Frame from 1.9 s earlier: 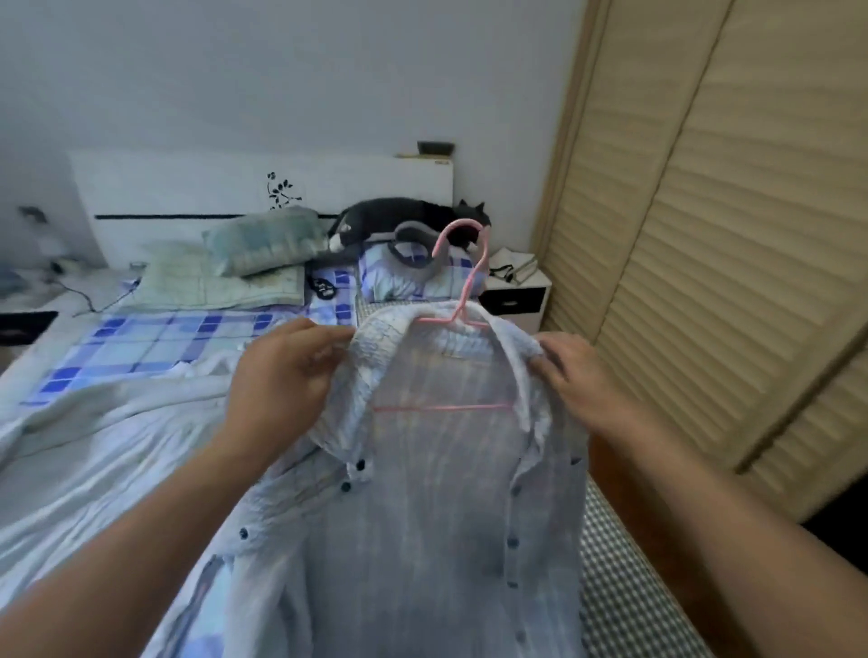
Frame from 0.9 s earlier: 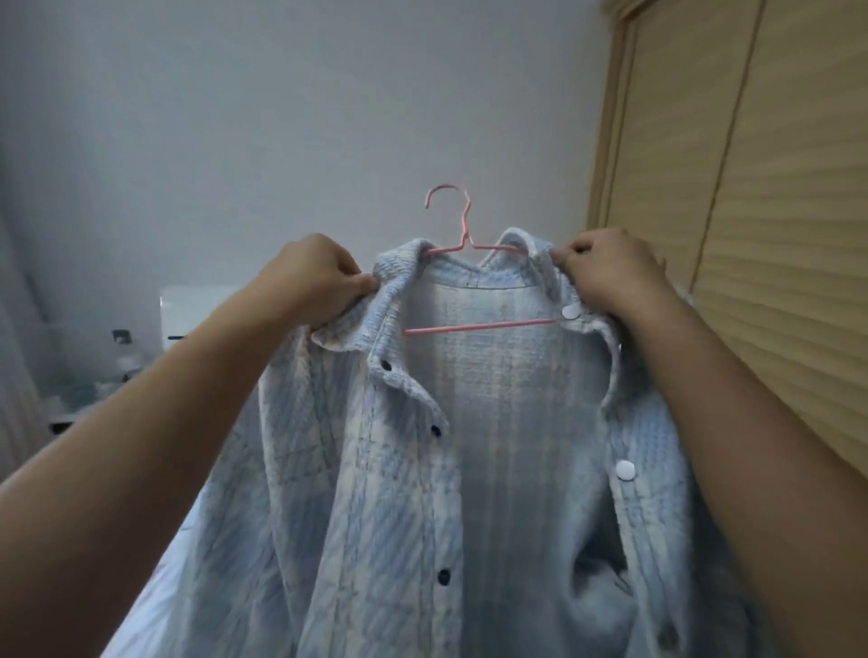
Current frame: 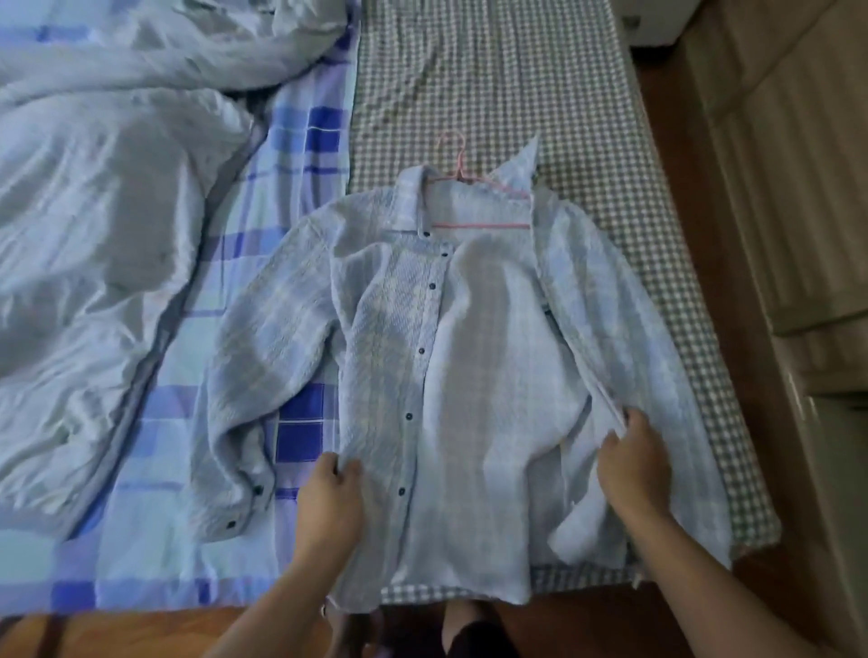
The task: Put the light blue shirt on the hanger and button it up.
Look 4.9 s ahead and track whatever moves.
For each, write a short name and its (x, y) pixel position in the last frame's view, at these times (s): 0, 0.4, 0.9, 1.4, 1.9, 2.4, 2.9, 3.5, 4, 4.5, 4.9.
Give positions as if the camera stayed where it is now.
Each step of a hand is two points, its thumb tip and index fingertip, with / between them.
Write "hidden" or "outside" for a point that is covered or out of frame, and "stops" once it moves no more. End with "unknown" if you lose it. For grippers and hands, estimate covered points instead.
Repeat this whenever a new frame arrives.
light blue plaid shirt: (468, 387) (478, 383) (404, 411) (431, 407) (461, 428) (463, 428) (458, 412) (467, 416) (465, 420) (449, 449) (453, 417)
left hand: (347, 466)/(349, 485) (319, 478)/(270, 442) unknown
right hand: (615, 429)/(619, 412) (489, 470)/(499, 456) (340, 528)/(332, 499) (372, 512)/(400, 495) (579, 572)/(571, 562) (707, 554)/(711, 536) (568, 515)/(564, 535) (646, 638)/(661, 614) (550, 560)/(552, 534) (500, 490)/(495, 483) (460, 341)/(488, 318)

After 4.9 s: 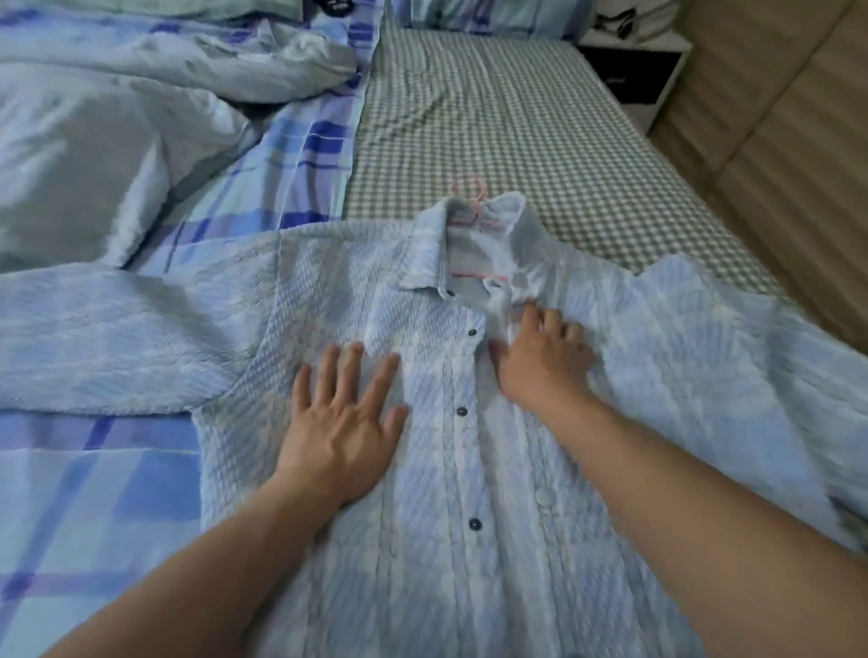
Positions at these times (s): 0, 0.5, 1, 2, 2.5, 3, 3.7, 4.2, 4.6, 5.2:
light blue plaid shirt: (495, 448) (504, 519) outside (494, 451) (500, 497) (502, 457) (493, 454) (493, 444) (485, 446) (481, 441)
pink wire hanger: (476, 225) (476, 225) (476, 225) (461, 242) (460, 253) (467, 230) (462, 270) stops
left hand: (402, 401)/(388, 348) (285, 468)/(252, 408) outside (426, 291)/(412, 248) (402, 294)/(393, 288) (415, 247)/(390, 214) (427, 372)/(458, 338) (492, 311)/(471, 315) (477, 330)/(466, 331) (464, 322)/(461, 333)
right hand: (497, 338)/(531, 311) (659, 434)/(685, 401) outside/(826, 575) (611, 290)/(631, 248) (576, 316)/(603, 269) (575, 231)/(590, 203) (503, 323)/(481, 317) (516, 299)/(506, 295) (483, 322)/(485, 322) (473, 323)/(474, 311)

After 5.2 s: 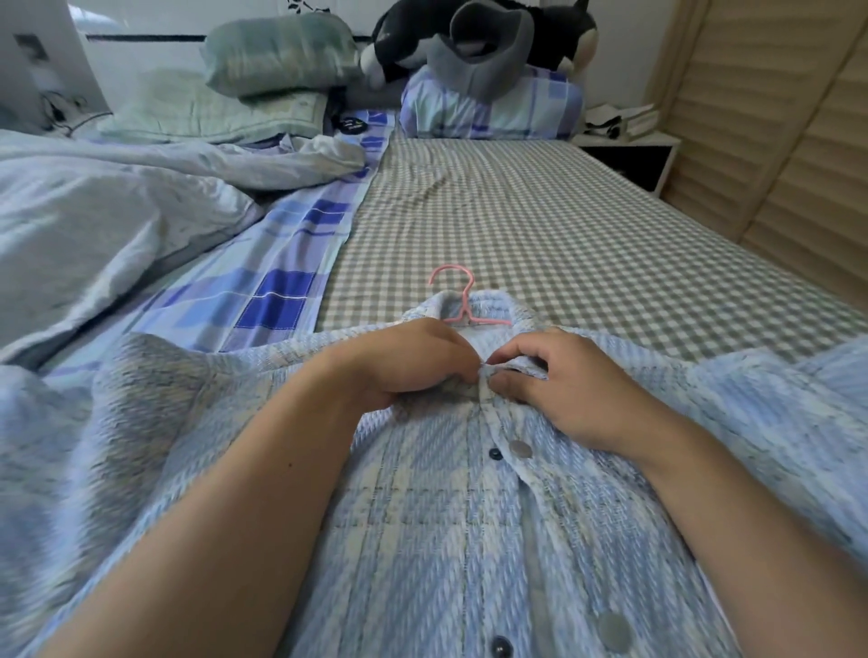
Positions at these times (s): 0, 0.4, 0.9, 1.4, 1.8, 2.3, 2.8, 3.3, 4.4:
light blue plaid shirt: (509, 556) (513, 551) (513, 547) (517, 515) (521, 519) (518, 532) (516, 564) (524, 639) (534, 626)
pink wire hanger: (465, 319) (465, 319) (465, 319) (454, 310) (457, 304) (453, 279) (446, 292) stops
left hand: (473, 376)/(469, 390) (480, 396)/(479, 386) (437, 313)/(440, 335) (349, 296)/(370, 279) (459, 349)/(439, 306) (420, 323)/(437, 310) (458, 447)/(443, 392) (470, 480)/(473, 443) (452, 448)/(437, 424)
right hand: (484, 374)/(485, 360) (478, 378)/(499, 400) (479, 376)/(489, 386) (476, 320)/(482, 324) (471, 303)/(485, 305) (491, 359)/(519, 305) (513, 367)/(527, 326) (520, 462)/(512, 447) (505, 423)/(500, 440)

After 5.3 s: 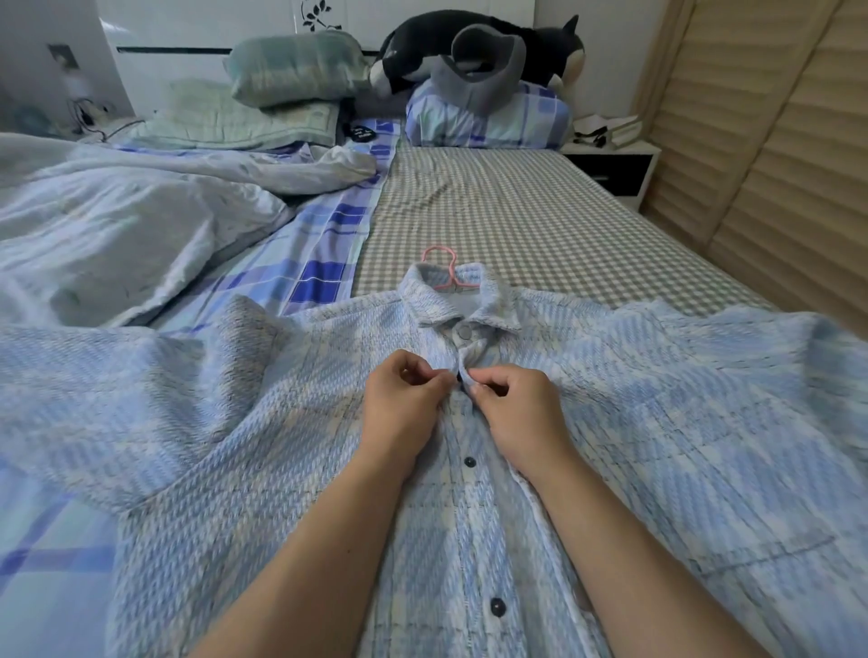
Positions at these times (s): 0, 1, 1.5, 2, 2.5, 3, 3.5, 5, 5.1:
light blue plaid shirt: (488, 495) (491, 492) (526, 540) (510, 479) (502, 469) (500, 465) (500, 468) (517, 556) (519, 554)
left hand: (456, 377)/(434, 382) (454, 381)/(432, 386) (468, 436)/(462, 402) (459, 451)/(463, 395) (455, 450)/(462, 398) (455, 446)/(460, 395) (450, 445)/(456, 400) (470, 479)/(445, 498) (475, 446)/(458, 470)
right hand: (472, 379)/(469, 365) (467, 388)/(465, 372) (511, 387)/(505, 393) (479, 277)/(480, 286) (477, 324)/(466, 319) (445, 319)/(438, 285) (474, 337)/(446, 332) (502, 432)/(500, 451) (500, 436)/(498, 453)

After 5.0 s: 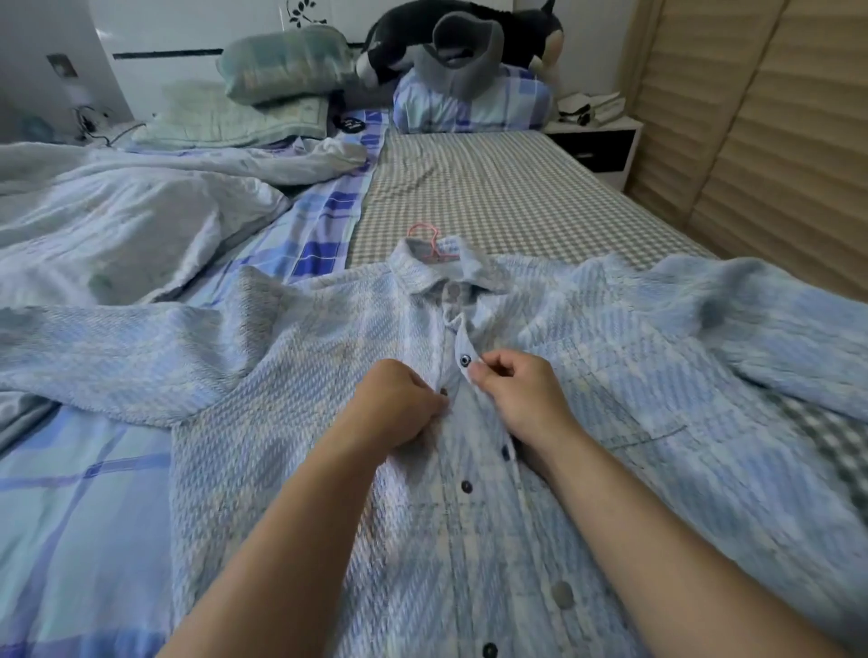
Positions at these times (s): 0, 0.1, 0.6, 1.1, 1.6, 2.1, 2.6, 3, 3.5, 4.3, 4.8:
light blue plaid shirt: (481, 454) (482, 451) (482, 450) (481, 451) (470, 448) (476, 448) (466, 447) (486, 452) (492, 461) (456, 454) (461, 456)
left hand: (443, 399)/(424, 416) (445, 372)/(433, 393) (443, 383)/(452, 396) (443, 381)/(452, 383) (437, 384)/(445, 388) (456, 396)/(448, 391) (444, 404)/(442, 391) (437, 395)/(440, 372) (475, 488)/(451, 517) (459, 497)/(456, 479) (454, 487)/(457, 494)
right hand: (468, 361)/(466, 376) (465, 363)/(464, 376) (460, 374)/(453, 370) (464, 379)/(459, 367) (462, 392)/(454, 372) (481, 397)/(465, 375) (468, 403)/(449, 377) (498, 442)/(473, 378) (539, 499)/(526, 487) (479, 506)/(461, 462) (490, 512)/(469, 472)

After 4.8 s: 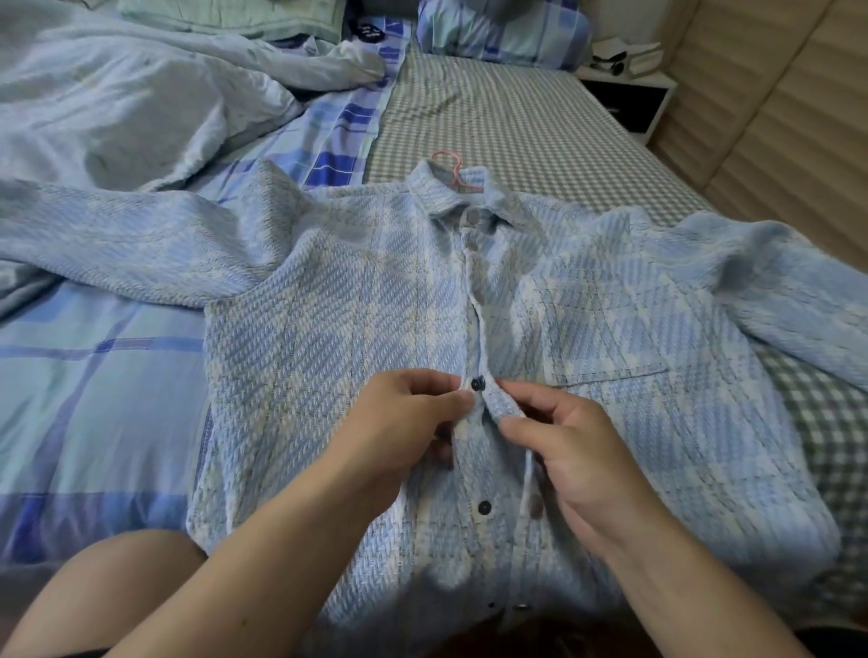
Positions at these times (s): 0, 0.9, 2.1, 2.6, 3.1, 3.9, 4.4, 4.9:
light blue plaid shirt: (481, 369) (474, 362) (503, 407) (518, 419) (511, 410) (502, 407) (498, 403) (507, 410)
left hand: (472, 396)/(473, 404) (466, 404)/(467, 400) (517, 533)/(480, 543) (482, 532)/(468, 514) (514, 544)/(511, 538) (513, 501)/(489, 534) (494, 491)/(482, 539) (538, 601)/(482, 582)
right hand: (503, 422)/(487, 384) (477, 408)/(464, 393) (585, 578)/(589, 570) (633, 582)/(600, 509) (554, 608)/(516, 519) (530, 611)/(500, 547) (543, 612)/(499, 499) (624, 551)/(607, 566)

